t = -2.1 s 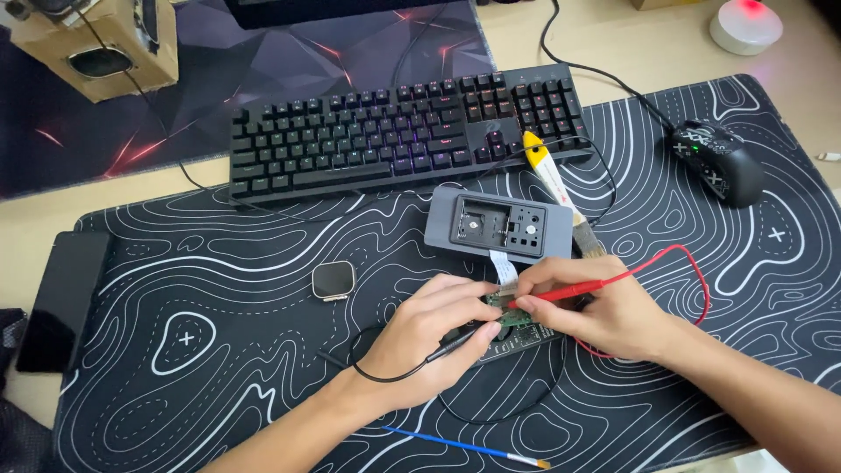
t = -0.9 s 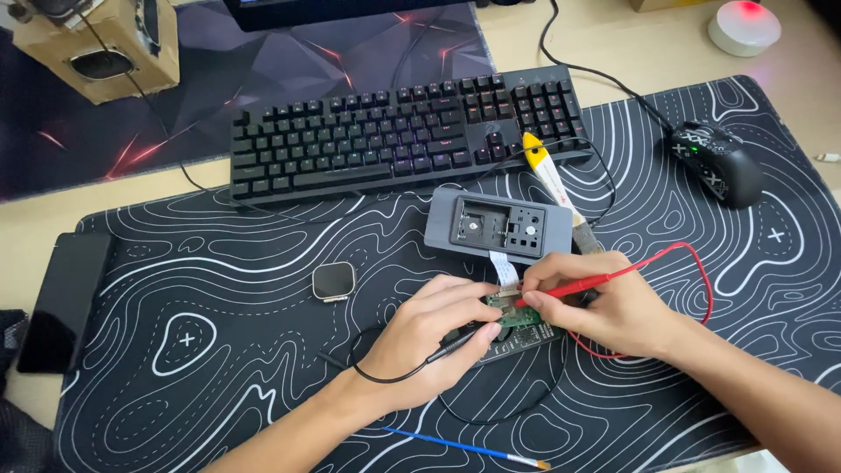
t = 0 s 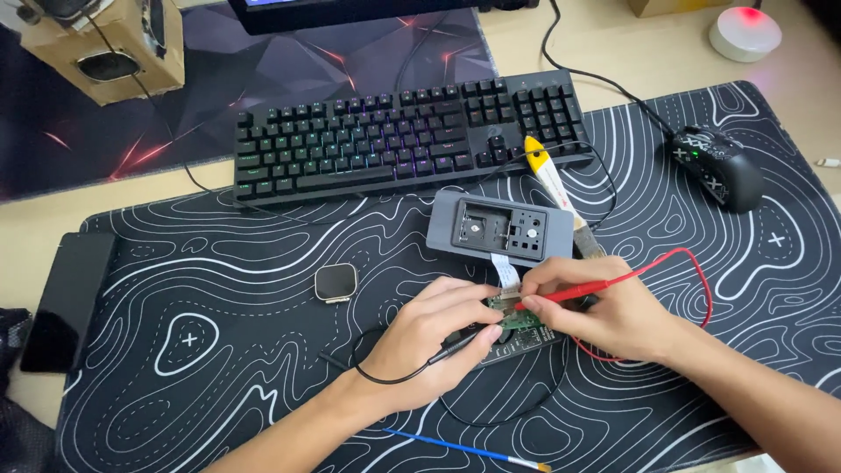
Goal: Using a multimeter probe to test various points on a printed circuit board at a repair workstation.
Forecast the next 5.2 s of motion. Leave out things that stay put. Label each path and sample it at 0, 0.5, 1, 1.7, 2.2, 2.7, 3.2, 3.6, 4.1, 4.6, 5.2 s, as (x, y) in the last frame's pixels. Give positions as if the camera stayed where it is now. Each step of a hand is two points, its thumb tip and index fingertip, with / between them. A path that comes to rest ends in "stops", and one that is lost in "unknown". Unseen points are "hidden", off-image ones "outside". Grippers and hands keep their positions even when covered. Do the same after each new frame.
red multimeter probe: (564, 294) (562, 295) (562, 295) (566, 292) (562, 296) (575, 301) (572, 312) (561, 308) (571, 314) stops
right hand: (527, 306)/(520, 303) (525, 309)/(519, 304) (524, 306)/(520, 305) (530, 303)/(527, 302) (526, 308)/(521, 303) (533, 309)/(529, 300) (535, 330)/(522, 308) (533, 313)/(515, 298) (538, 322)/(525, 305) stops

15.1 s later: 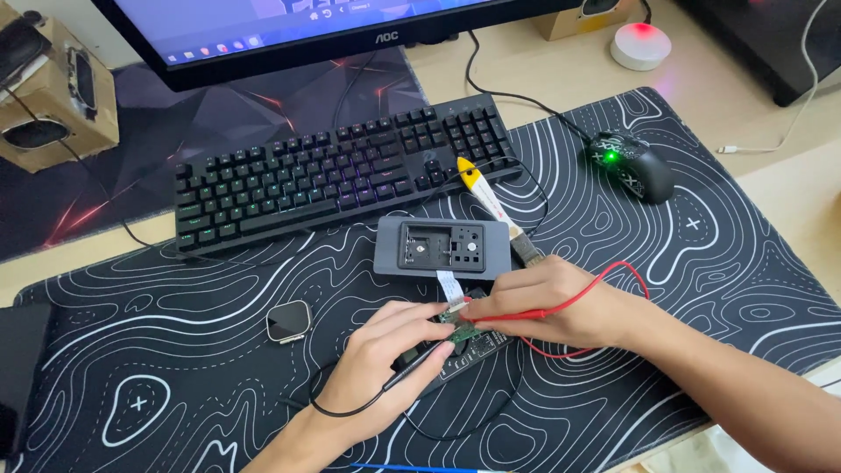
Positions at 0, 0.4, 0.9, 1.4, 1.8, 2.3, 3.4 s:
right hand: (486, 329)/(462, 313) (488, 325)/(459, 308) (483, 329)/(460, 311) (487, 325)/(460, 306) (487, 324)/(462, 304) (481, 328)/(461, 311) (469, 323)/(458, 319)

